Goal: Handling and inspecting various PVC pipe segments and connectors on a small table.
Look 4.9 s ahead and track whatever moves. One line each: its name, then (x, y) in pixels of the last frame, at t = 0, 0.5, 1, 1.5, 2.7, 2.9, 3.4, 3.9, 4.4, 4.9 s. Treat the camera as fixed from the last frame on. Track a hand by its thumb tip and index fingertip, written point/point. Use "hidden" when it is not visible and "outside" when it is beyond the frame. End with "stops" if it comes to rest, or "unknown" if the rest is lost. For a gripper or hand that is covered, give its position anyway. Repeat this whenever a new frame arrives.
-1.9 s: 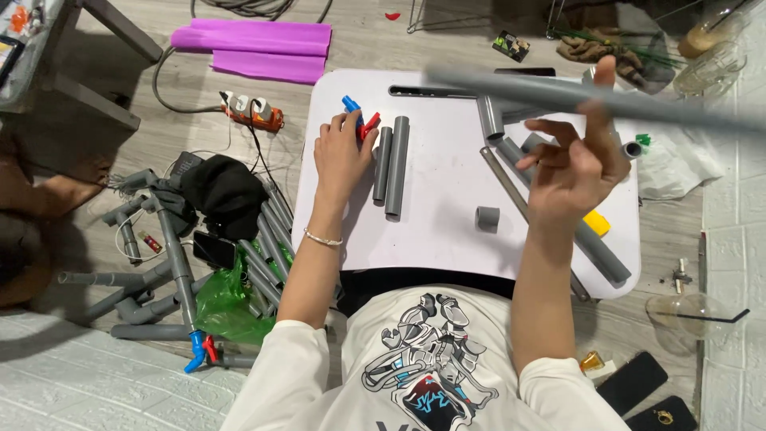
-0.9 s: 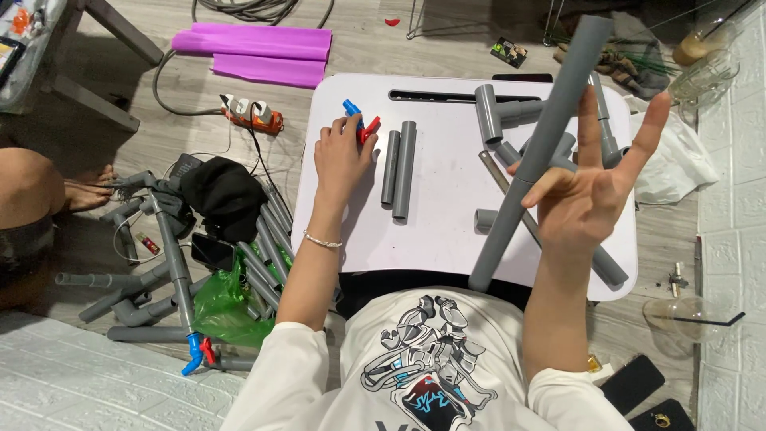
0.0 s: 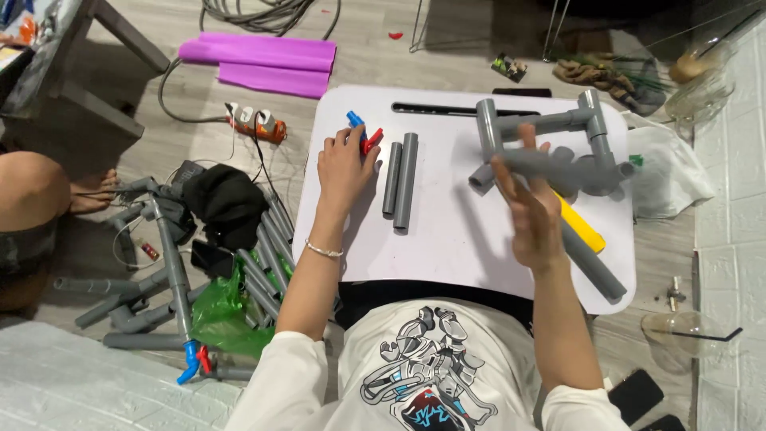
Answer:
long grey PVC pipe: (558, 169) (563, 150) (523, 175) (520, 229) (546, 181) (536, 185) (504, 212) (555, 232) (624, 205) (518, 185)
right hand: (521, 205)/(488, 155) (587, 158)/(576, 131) (533, 183)/(525, 148) (490, 247)/(500, 184) (503, 223)/(485, 224) (518, 253)/(497, 237) (568, 188)/(518, 163) (602, 250)/(514, 207) (623, 216)/(623, 170) (544, 180)/(535, 162)

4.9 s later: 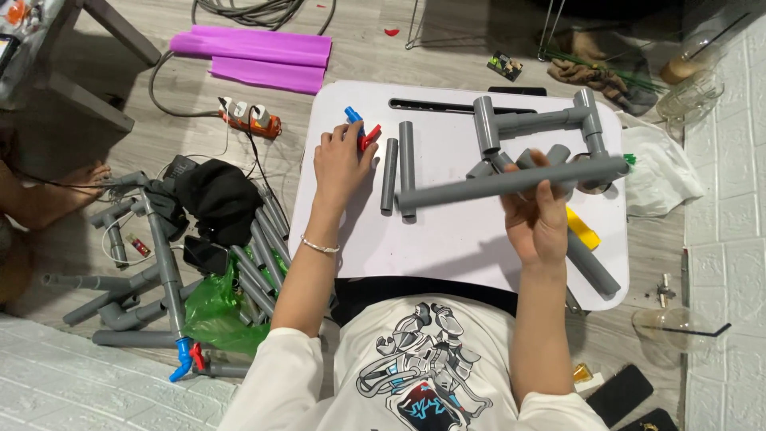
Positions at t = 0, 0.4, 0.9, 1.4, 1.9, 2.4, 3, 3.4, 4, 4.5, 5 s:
long grey PVC pipe: (515, 182) (477, 193) (490, 175) (608, 181) (502, 190) (560, 180) (538, 205) (600, 201) (510, 159) (587, 149) (536, 143)
right hand: (540, 177)/(531, 159) (464, 192)/(491, 135) (495, 190)/(474, 179) (612, 203)/(621, 151) (483, 218)/(480, 176) (596, 165)/(555, 172) (492, 238)/(476, 225) (491, 263)/(499, 239) (635, 248)/(608, 150) (518, 171)/(581, 148) (578, 153)/(563, 120)

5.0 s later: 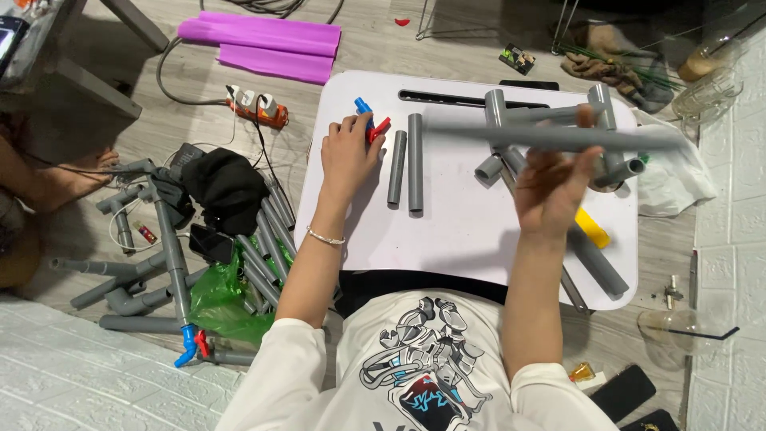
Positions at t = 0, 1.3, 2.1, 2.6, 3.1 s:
long grey PVC pipe: (553, 138) (531, 224) (574, 197) (519, 176) (467, 177)
right hand: (596, 149)/(582, 115) (540, 232)/(527, 215) (581, 213)/(595, 175) (537, 185)/(518, 153) (507, 167)/(485, 147)

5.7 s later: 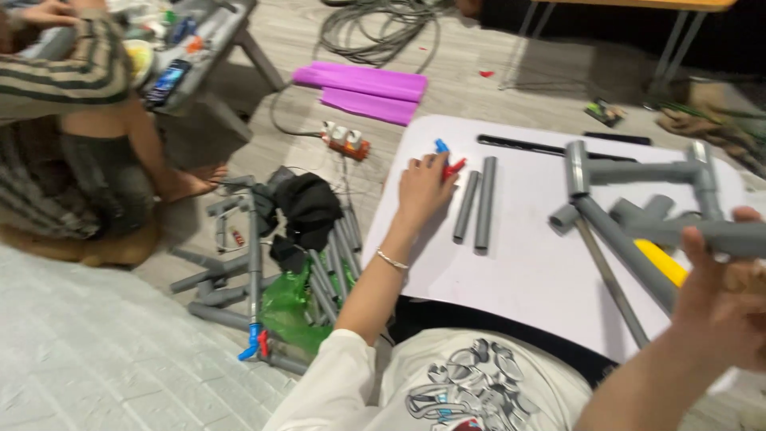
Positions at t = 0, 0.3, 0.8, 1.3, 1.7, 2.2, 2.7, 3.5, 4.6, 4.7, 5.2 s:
long grey PVC pipe: (724, 237) (683, 240) (672, 245) (628, 174) (761, 263) (623, 264) (612, 257) (612, 261) (713, 216) (632, 217) (634, 245)
right hand: outside outside outside (585, 246)/(601, 212) (685, 263)/(763, 252) (592, 273)/(599, 249) (600, 236)/(586, 199) (669, 234)/(616, 212) (605, 274)/(652, 240) (636, 277)/(753, 249) (715, 227)/(648, 190)

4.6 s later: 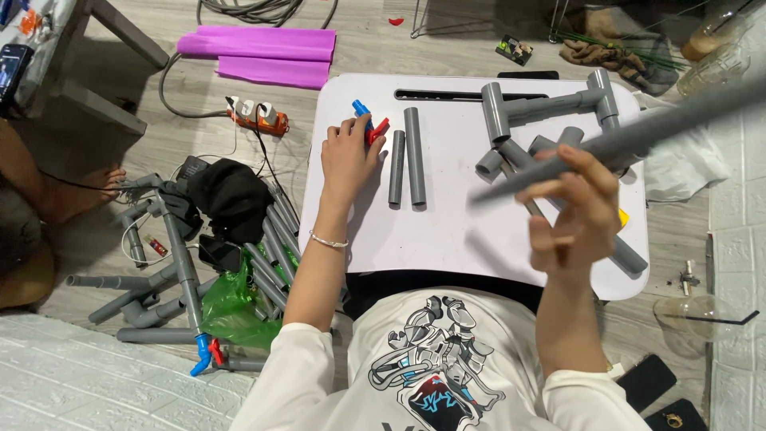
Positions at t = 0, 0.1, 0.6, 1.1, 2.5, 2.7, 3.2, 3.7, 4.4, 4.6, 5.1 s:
long grey PVC pipe: (616, 141) (546, 155) (552, 180) (539, 182) (623, 219) (579, 195) (531, 215) (620, 201) (510, 180) (551, 175) (625, 192)
right hand: (529, 216)/(567, 174) (557, 213)/(652, 169) (619, 151)/(558, 123) (611, 225)/(534, 160) (627, 227)/(623, 194) (574, 175)/(559, 159) (528, 201)/(514, 194) (635, 228)/(648, 183) (492, 198)/(498, 173) (529, 208)/(537, 185) (661, 197)/(651, 149)

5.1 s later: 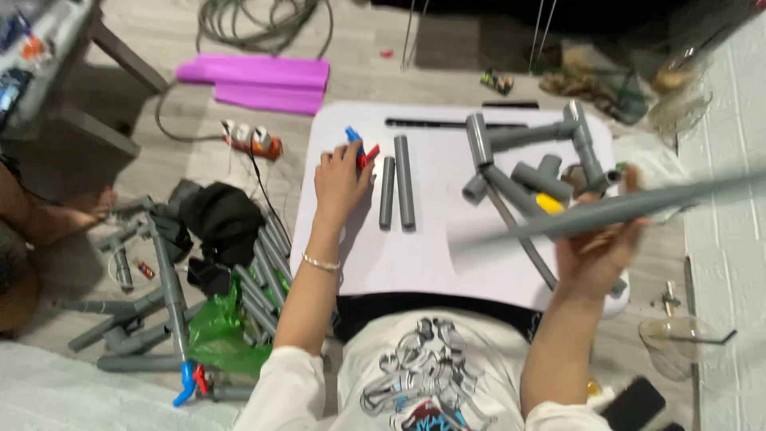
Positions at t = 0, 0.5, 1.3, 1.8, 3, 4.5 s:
long grey PVC pipe: (610, 212) (513, 327) (484, 394) (554, 299) (483, 251) (661, 173)
right hand: (645, 217)/(633, 172) (469, 271)/(487, 215) (499, 420)/(481, 376) (557, 287)/(552, 281) (471, 272)/(452, 221) (622, 246)/(643, 200)

